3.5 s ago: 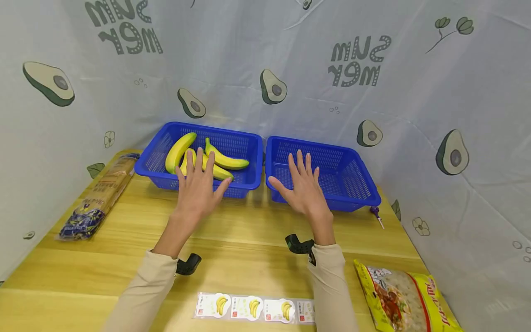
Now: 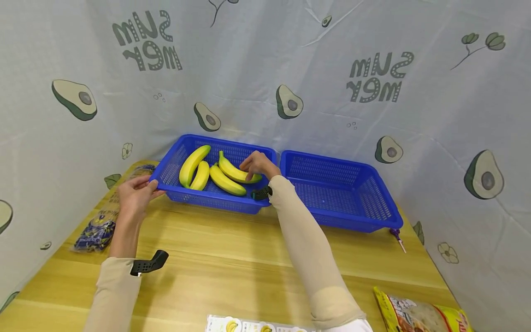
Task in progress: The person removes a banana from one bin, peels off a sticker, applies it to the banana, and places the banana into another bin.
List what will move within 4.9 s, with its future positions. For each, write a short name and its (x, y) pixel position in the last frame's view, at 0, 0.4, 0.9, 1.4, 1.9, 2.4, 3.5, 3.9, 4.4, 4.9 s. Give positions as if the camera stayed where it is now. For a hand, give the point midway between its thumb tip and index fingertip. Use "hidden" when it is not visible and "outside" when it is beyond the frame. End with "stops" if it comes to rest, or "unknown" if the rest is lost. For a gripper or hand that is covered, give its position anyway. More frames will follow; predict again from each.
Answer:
yellow banana: (236, 173) (238, 174) (239, 173) (245, 167) (253, 170) (262, 188) (267, 226) (265, 236) (271, 243) (274, 252)
left hand: (161, 179) (161, 180) (162, 180) (163, 180) (164, 181) (164, 181) (214, 189) (242, 210) (249, 225) (254, 236)
right hand: (252, 173) (252, 176) (253, 172) (261, 165) (272, 167) (286, 184) (295, 222) (294, 235) (301, 241) (302, 254)

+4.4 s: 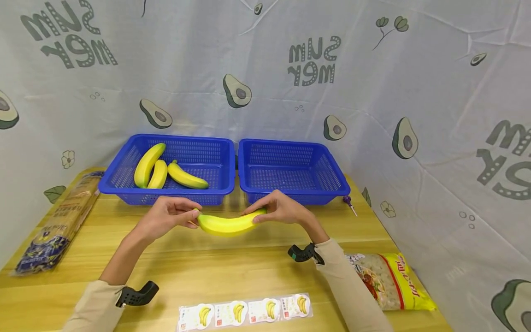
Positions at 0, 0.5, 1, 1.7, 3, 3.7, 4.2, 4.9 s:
yellow banana: (229, 226) (235, 235) (238, 241) (239, 239) stops
left hand: (208, 214) (215, 224) (219, 230) (220, 229) (216, 229) (258, 274) (283, 305) (286, 312)
right hand: (259, 221) (263, 234) (263, 238) (263, 237) (263, 236) (266, 231) stops

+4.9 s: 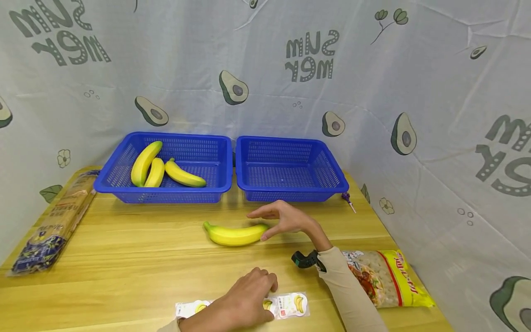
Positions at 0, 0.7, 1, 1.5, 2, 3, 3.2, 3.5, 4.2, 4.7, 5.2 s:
strip of banana stickers: (244, 310) (240, 309) (236, 300) (225, 279) (216, 267) (221, 255) (222, 254) (221, 253) (220, 277) (227, 292) (227, 291)
white banana sticker: (293, 304) (293, 304) (283, 293) (259, 285) (254, 255) (255, 248) (257, 248) (253, 247) (256, 239) (251, 235) (251, 234)
left hand: (284, 310) (281, 303) (276, 287) (267, 267) (253, 245) (248, 237) (248, 236) (246, 237) (255, 265) (269, 286) (253, 244)
right hand: (264, 229) (265, 227) (263, 227) (260, 227) (258, 240) (254, 246) (257, 246) (260, 244) (266, 236) (260, 231) (256, 232)

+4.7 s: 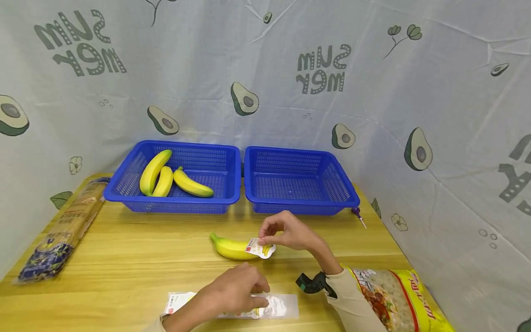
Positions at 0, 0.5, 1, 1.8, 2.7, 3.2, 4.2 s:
white banana sticker: (261, 248) (261, 248) (253, 250) (248, 248) stops
left hand: (277, 303) (262, 258) (253, 246) (248, 247) (246, 247) (253, 250) (246, 255)
right hand: (269, 245) (264, 245) (261, 246) (262, 245) (260, 244) (256, 247) (263, 252)

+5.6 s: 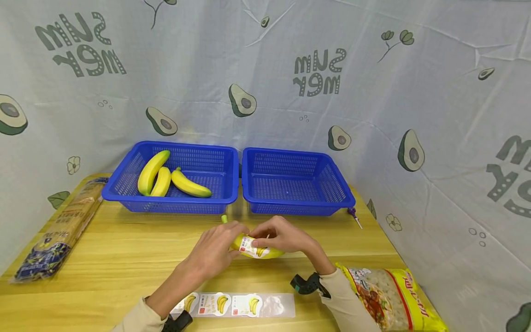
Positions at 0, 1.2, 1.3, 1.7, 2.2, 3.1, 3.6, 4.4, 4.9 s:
yellow banana: (251, 246) (265, 179) (264, 175) (259, 168) (258, 168) (258, 180) (257, 182) stops
white banana sticker: (254, 247) (264, 175) (263, 171) (258, 164) (256, 165) (257, 178) (256, 181) (257, 185) (259, 186)
left hand: (253, 246) (262, 206) (260, 204) (259, 200) stops
right hand: (259, 245) (275, 172) (274, 168) (270, 163) (267, 165) (267, 180) (266, 181) (267, 185) (270, 184)

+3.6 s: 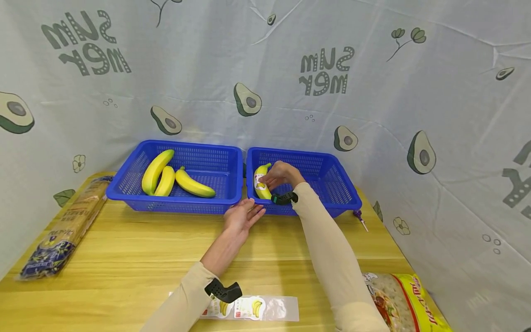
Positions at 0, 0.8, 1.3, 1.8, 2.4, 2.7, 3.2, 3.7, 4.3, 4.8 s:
left hand: (263, 201) (263, 201) (262, 201) (257, 204) (227, 217) (203, 215) (175, 210) (149, 207) (128, 198) (117, 189)
right hand: (271, 182) (272, 186) (274, 184) (279, 182) (276, 169) (262, 168) (239, 165) (217, 168) (209, 174) (207, 174)

